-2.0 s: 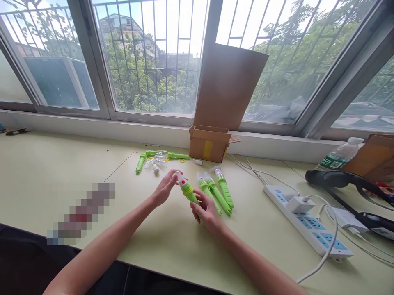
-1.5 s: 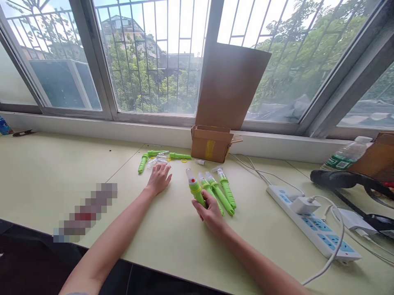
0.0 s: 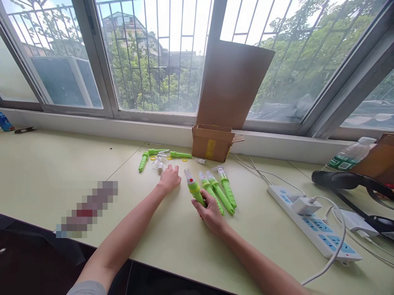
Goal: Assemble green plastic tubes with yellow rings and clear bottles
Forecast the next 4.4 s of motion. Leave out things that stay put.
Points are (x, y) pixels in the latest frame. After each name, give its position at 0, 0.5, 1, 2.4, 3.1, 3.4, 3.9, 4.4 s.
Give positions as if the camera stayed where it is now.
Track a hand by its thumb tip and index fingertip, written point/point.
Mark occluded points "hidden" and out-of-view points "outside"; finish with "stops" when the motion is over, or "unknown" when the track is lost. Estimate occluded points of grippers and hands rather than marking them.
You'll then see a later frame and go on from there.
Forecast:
clear plastic bottle: (174, 168) (178, 158) (181, 159) (179, 173) stops
left hand: (177, 176)/(176, 172) (181, 166)/(180, 152) (186, 166)/(177, 153) (178, 164)/(178, 169) stops
right hand: (192, 200)/(195, 201) (193, 199)/(195, 201) (194, 197)/(196, 199) (196, 196)/(197, 192) (201, 192)/(203, 186) (198, 195)/(202, 185) (199, 193)/(205, 181) (204, 188)/(202, 183)

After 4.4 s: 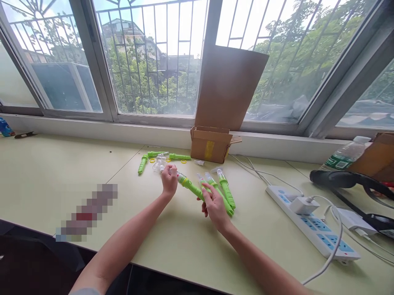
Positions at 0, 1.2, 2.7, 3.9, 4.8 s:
green plastic tube: (194, 189) (193, 192) (192, 204) stops
clear plastic bottle: (177, 175) (177, 177) (177, 179) (179, 178) (182, 182)
left hand: (174, 166)/(176, 171) (180, 166)/(177, 171) (179, 160)/(182, 171) (174, 158)/(186, 167) (183, 161)/(184, 174)
right hand: (202, 189)/(201, 185) (196, 200)/(194, 193) (185, 214)/(195, 216) (184, 211)/(193, 215) (187, 210)/(196, 213)

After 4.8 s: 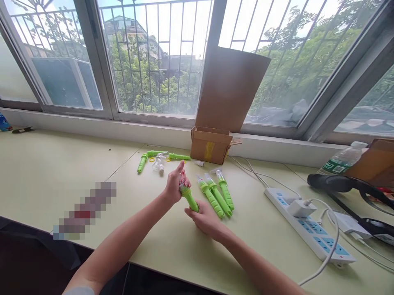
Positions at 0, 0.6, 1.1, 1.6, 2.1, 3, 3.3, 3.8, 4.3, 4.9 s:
left hand: (183, 161)/(184, 174) (178, 160)/(182, 171) (177, 158)/(180, 174) (182, 162)/(185, 173) (183, 161)/(184, 176) (188, 164)/(182, 178) (188, 164)/(181, 179) (186, 163)/(184, 178) (192, 165)/(186, 181) (191, 166)/(186, 181)
right hand: (186, 210)/(195, 213) (196, 201)/(198, 205) (186, 213)/(194, 214) (188, 207)/(193, 211) (181, 211)/(190, 215) (183, 212)/(191, 216) (184, 216)/(192, 218) (183, 207)/(193, 215) (184, 205)/(196, 214) (182, 212)/(191, 218)

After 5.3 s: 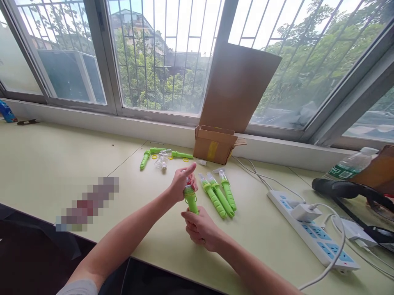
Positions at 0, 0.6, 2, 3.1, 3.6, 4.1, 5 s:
green plastic tube: (193, 207) (194, 207) (201, 195) (205, 197) stops
clear plastic bottle: (188, 183) (187, 180) (197, 181) stops
left hand: (196, 164)/(190, 178) (189, 161)/(189, 177) (192, 181)/(191, 178) (176, 167)/(174, 169) (148, 162)/(148, 159) (149, 166)/(150, 166) (137, 157)/(142, 159)
right hand: (182, 215)/(195, 223) (184, 208)/(187, 214) (203, 199)/(202, 200) (190, 214)/(188, 215) stops

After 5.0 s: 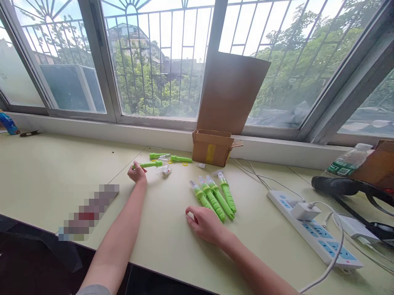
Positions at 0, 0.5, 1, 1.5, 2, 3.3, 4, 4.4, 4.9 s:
green plastic tube: (150, 165) (169, 176) (198, 222) (194, 221) stops
yellow ring: (154, 163) (154, 163) (154, 163) (154, 163) hidden (155, 165) (155, 168) (160, 166) (162, 168)
left hand: (137, 163)/(141, 164) (165, 167)/(165, 170) (189, 203)/(191, 203) (156, 166)/(156, 169) (161, 170)/(158, 163) (156, 168)/(158, 164) (157, 169)/(154, 165) (161, 168)/(159, 164) (163, 170)/(164, 168)
right hand: (190, 218)/(187, 217) (186, 220)/(186, 198) (186, 218)/(181, 200) (185, 216)/(181, 206) stops

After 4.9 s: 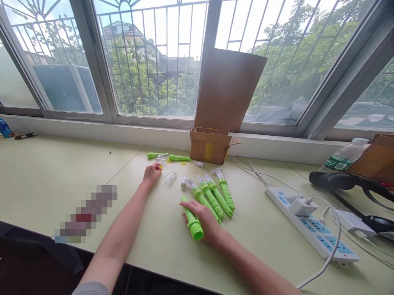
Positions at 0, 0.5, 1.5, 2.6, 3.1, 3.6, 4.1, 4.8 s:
left hand: (161, 170)/(162, 167) (163, 167)/(160, 165) (159, 166)/(159, 165) stops

